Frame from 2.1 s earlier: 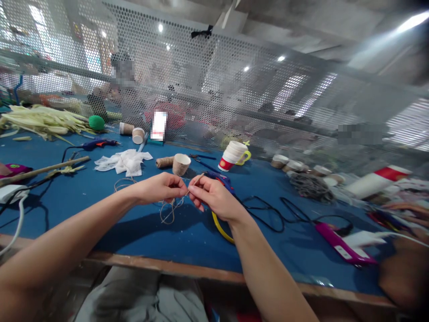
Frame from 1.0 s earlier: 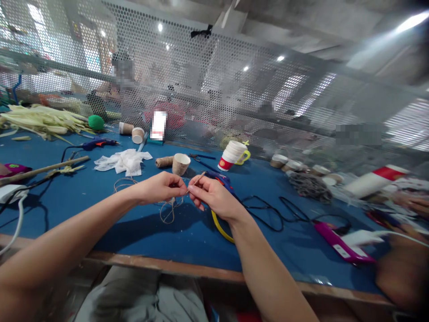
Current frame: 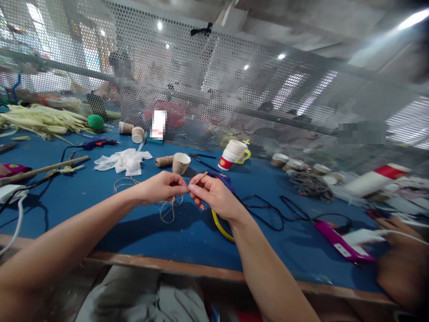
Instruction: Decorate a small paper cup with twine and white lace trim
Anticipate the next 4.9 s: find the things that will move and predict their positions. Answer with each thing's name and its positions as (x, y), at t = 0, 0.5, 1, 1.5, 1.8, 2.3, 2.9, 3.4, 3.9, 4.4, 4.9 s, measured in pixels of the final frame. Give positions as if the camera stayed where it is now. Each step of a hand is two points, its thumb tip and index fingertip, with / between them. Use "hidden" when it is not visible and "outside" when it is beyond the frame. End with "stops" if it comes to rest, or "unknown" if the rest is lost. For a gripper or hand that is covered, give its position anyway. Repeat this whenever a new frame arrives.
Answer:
thin twine-wrapped wire: (184, 191) (185, 190) (186, 190) (186, 192) (186, 189) (184, 180) (185, 179) (186, 180) (186, 179) (187, 187) (187, 189)
left hand: (191, 190)/(184, 194) (191, 188)/(184, 194) (190, 189)/(184, 194) (189, 189)/(184, 194) (189, 186)/(184, 190) (191, 178)/(185, 182) (191, 177)/(185, 181) (191, 176)/(184, 181) (189, 175)/(183, 180) (189, 186)/(186, 191) (190, 188)/(187, 195)
right hand: (188, 185)/(190, 188) (187, 181)/(191, 186) (188, 183)/(191, 187) (186, 184)/(190, 188) (189, 180)/(190, 185) (180, 185)/(182, 191) (180, 186)/(182, 192) (179, 186)/(181, 192) (179, 186)/(181, 191) (188, 179)/(191, 183) (188, 181)/(191, 186)

